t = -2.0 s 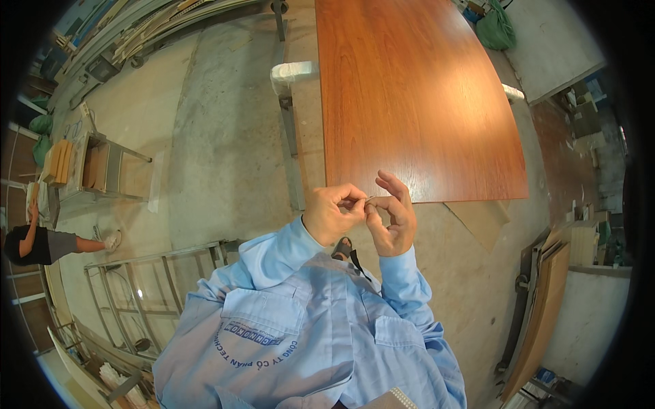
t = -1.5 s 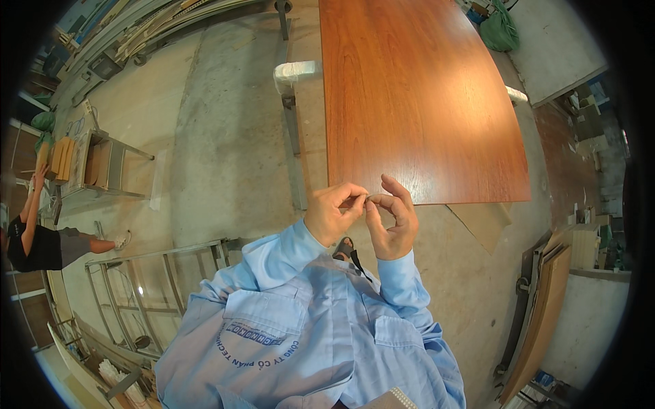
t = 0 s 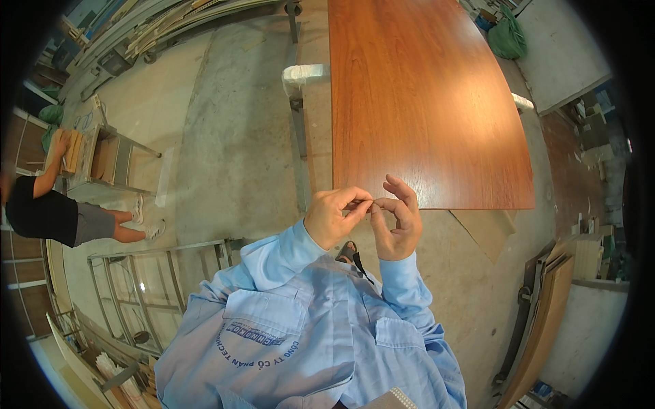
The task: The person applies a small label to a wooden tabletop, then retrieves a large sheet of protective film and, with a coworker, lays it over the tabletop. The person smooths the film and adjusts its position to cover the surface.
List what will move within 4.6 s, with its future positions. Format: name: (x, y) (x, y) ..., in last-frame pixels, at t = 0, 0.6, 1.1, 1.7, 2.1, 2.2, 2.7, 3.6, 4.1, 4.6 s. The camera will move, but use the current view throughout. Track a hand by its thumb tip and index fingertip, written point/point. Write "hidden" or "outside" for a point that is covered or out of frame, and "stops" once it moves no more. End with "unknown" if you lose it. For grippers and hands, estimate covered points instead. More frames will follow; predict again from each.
small gold label: (372, 203) (361, 193) (314, 196) (309, 183) (326, 185) (336, 184) (359, 196) stops
left hand: (368, 205)/(368, 200) (347, 182)/(350, 181) (297, 184)/(300, 188) (320, 176)/(309, 167) (335, 175)/(326, 169) (334, 172)/(328, 169) (345, 183)/(346, 187) (344, 191)/(337, 184) (341, 190)/(335, 184) (345, 185)/(349, 183)
right hand: (375, 208)/(379, 203) (386, 218)/(387, 215) (369, 238)/(368, 230) (336, 201)/(330, 196) (340, 195)/(336, 198) (350, 191)/(348, 196) (380, 203)/(381, 203) (371, 192)/(373, 196) stops

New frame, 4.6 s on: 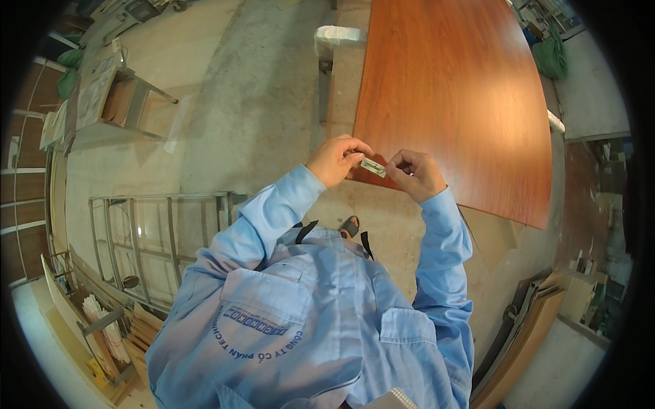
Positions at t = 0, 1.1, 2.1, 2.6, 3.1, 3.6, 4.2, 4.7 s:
left hand: (363, 155)/(368, 155) (358, 156)/(357, 156) (364, 156)/(363, 156) (363, 153)/(363, 152) (362, 158)/(357, 145) (362, 161)/(358, 150) stops

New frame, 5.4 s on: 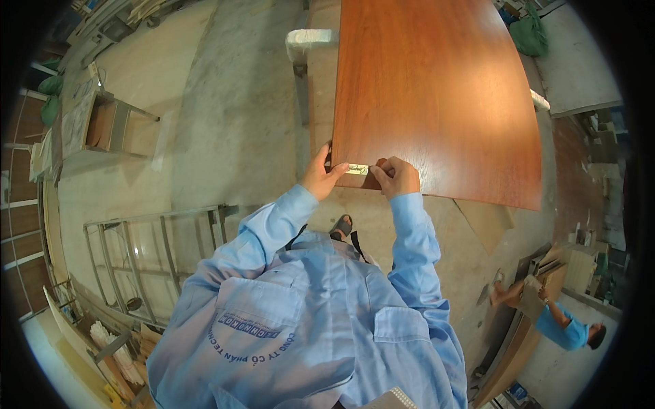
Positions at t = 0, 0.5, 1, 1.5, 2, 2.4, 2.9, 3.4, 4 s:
left hand: (350, 166)/(333, 141) (347, 160)/(338, 154) (349, 161)/(342, 154) (360, 167)/(345, 146) (351, 163)/(337, 146) (347, 160)/(334, 149) (358, 166)/(336, 135) (364, 165)/(329, 112) (366, 171)/(346, 110)
right hand: (374, 167)/(383, 172) (371, 161)/(393, 159) (416, 153)/(421, 157) (413, 156)/(416, 160) (408, 157)/(411, 161) stops

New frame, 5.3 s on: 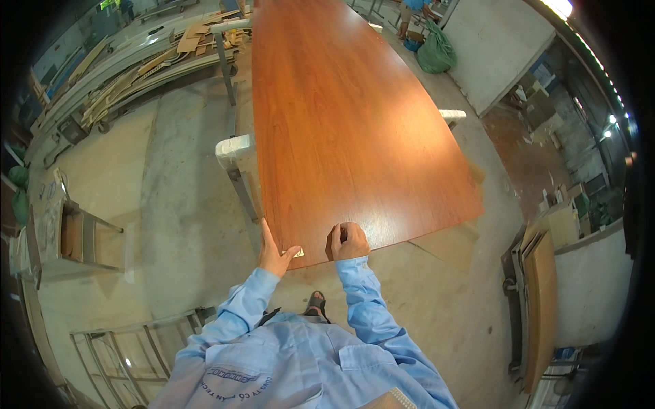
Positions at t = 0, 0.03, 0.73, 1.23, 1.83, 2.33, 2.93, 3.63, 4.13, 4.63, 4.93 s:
left hand: (295, 250)/(262, 222) (295, 250)/(263, 224) (287, 241)/(271, 226) (293, 240)/(297, 238) stops

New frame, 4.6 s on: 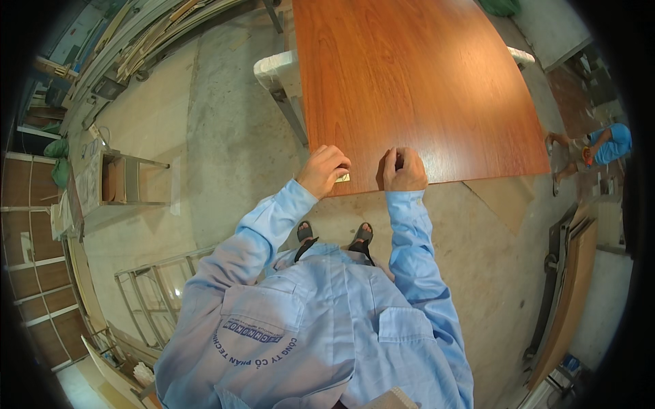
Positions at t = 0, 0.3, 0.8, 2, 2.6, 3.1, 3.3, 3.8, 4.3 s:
small clear film strip: hidden hidden hidden (317, 180) (260, 208) (239, 261) hidden hidden hidden
left hand: (343, 171)/(345, 169) (347, 171)/(347, 167) (342, 173)/(341, 172) (296, 175)/(301, 178) (251, 202)/(253, 200) (246, 265)/(243, 262) (230, 248)/(222, 253) (211, 201)/(214, 205) (190, 176)/(192, 174)

